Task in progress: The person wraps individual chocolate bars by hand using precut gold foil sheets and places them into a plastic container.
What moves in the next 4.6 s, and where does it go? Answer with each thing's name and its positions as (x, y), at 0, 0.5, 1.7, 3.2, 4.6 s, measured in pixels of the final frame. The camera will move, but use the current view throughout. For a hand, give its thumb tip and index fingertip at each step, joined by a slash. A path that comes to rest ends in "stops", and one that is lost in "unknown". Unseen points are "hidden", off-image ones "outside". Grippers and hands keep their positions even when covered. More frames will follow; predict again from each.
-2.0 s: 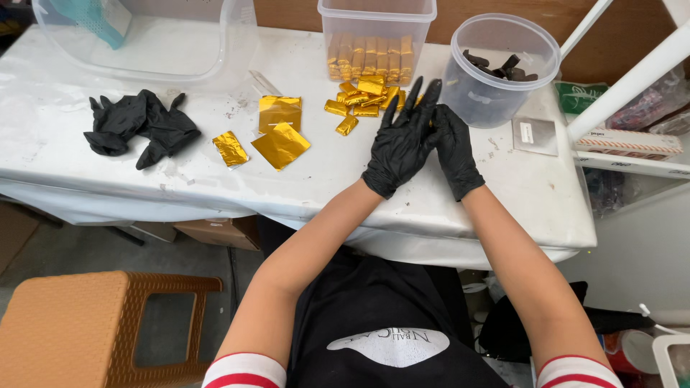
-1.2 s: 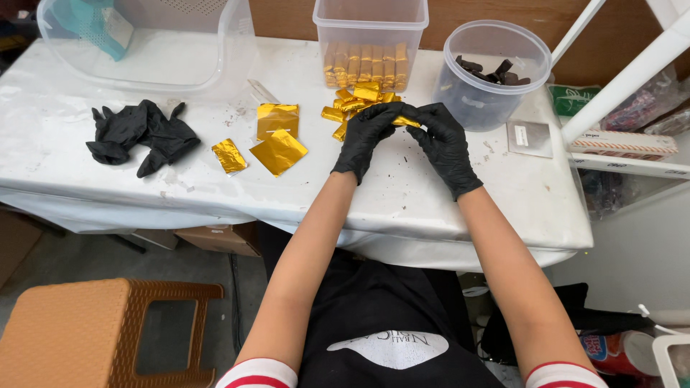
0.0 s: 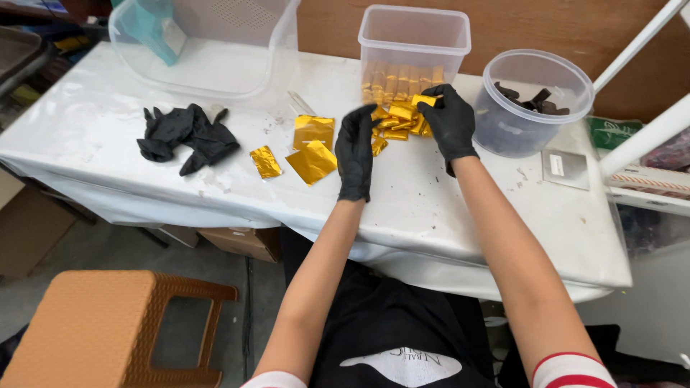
gold-wrapped chocolate bar: (425, 100) (408, 112) stops
gold foil sheet with silver back: (312, 163) (312, 163) (323, 131) (495, 153) (480, 162)
left hand: (370, 112)/(371, 103) (370, 134)/(374, 130) (312, 143)/(284, 132) (501, 148)/(493, 147) (482, 139)/(474, 140)
right hand: (417, 104)/(426, 94) (401, 111)/(414, 101) (339, 125)/(344, 118) (527, 159)/(520, 151) (515, 113)/(521, 107)

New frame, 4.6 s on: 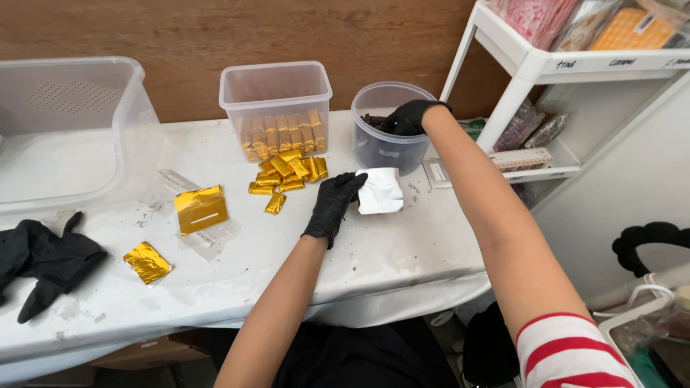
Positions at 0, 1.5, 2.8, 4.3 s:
gold foil sheet with silver back: (379, 191) (355, 179) stops
left hand: (372, 174)/(366, 174) (345, 157)/(343, 164) (355, 172)/(341, 166) (347, 177)/(340, 170)
right hand: (392, 143)/(395, 135) (359, 181)/(364, 160) (355, 172)/(356, 161) (357, 174)/(368, 167)

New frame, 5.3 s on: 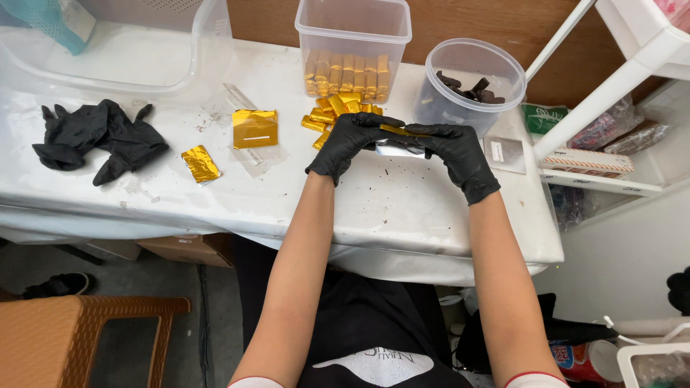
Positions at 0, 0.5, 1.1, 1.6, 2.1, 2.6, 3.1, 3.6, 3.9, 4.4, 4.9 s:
left hand: (396, 131)/(393, 119) (390, 131)/(392, 122) (381, 121)/(387, 105) (400, 136)/(392, 125) (404, 137)/(395, 125) (401, 133)/(391, 121) (405, 133)/(394, 123) (402, 139)/(394, 119) (401, 143)/(396, 124) (401, 134)/(392, 103) (409, 141)/(403, 131)
right hand: (417, 138)/(416, 128) (420, 131)/(418, 132) (425, 127)/(425, 129) (415, 128)/(417, 122) (393, 143)/(400, 123) (398, 146)/(406, 125) (392, 146)/(401, 125) (397, 142)/(402, 123) (401, 146)/(406, 124) (409, 139)/(414, 123) (414, 134)/(415, 122)

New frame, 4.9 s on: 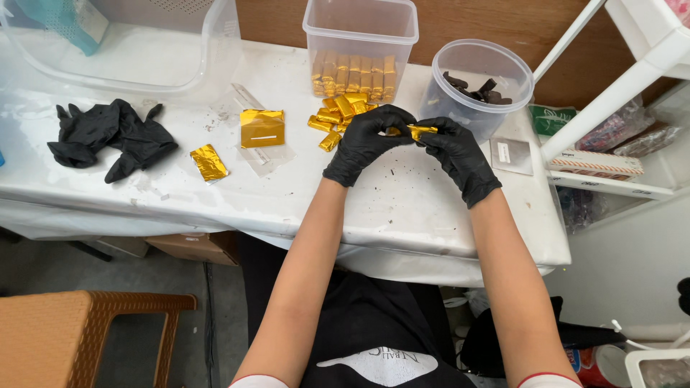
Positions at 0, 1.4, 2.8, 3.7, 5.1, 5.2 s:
right hand: (421, 135)/(422, 123) (417, 122)/(420, 126) (424, 121)/(435, 133) (434, 122)/(438, 125) (425, 132)/(426, 143) (420, 136)/(425, 145)

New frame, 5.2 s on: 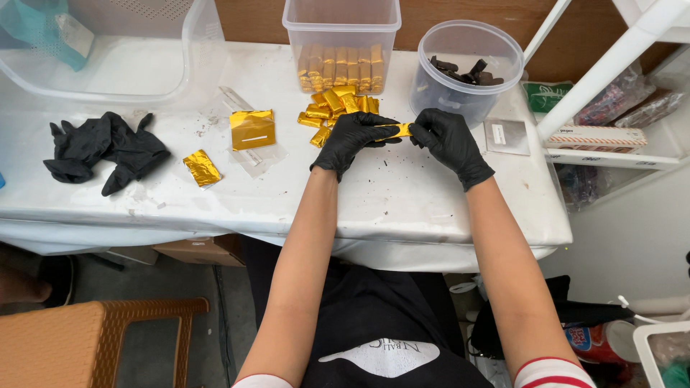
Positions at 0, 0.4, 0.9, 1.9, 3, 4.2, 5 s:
gold foil sheet with silver back: (399, 130) (401, 130) (401, 126) (403, 131) (402, 134) (398, 134) (409, 117)
left hand: (396, 130)/(394, 118) (390, 124)/(393, 119) (389, 118)/(391, 117) (404, 134)/(399, 120) (409, 138)/(402, 125) (409, 134)/(403, 121) (399, 109)/(395, 112)
right hand: (409, 126)/(415, 134) (414, 122)/(414, 133) (424, 112)/(418, 121) (422, 120)/(421, 128) (436, 103)/(430, 112) (409, 118)/(411, 142) (422, 102)/(418, 127)

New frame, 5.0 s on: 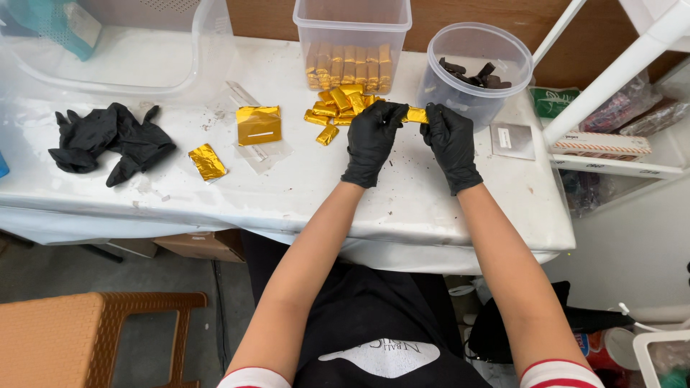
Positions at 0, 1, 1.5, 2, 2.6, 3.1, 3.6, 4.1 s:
left hand: (406, 108)/(402, 111) (416, 114)/(411, 103) (407, 96)/(409, 104) (405, 107)/(407, 113) (412, 106)/(410, 119) (406, 102)/(393, 64) (418, 119)/(415, 112) (419, 104)/(426, 96)
right hand: (429, 101)/(425, 126) (433, 102)/(428, 128) (428, 105)/(424, 129) (427, 107)/(426, 132) (425, 107)/(424, 133) (447, 98)/(435, 123) (435, 105)/(428, 129) (438, 102)/(428, 126)

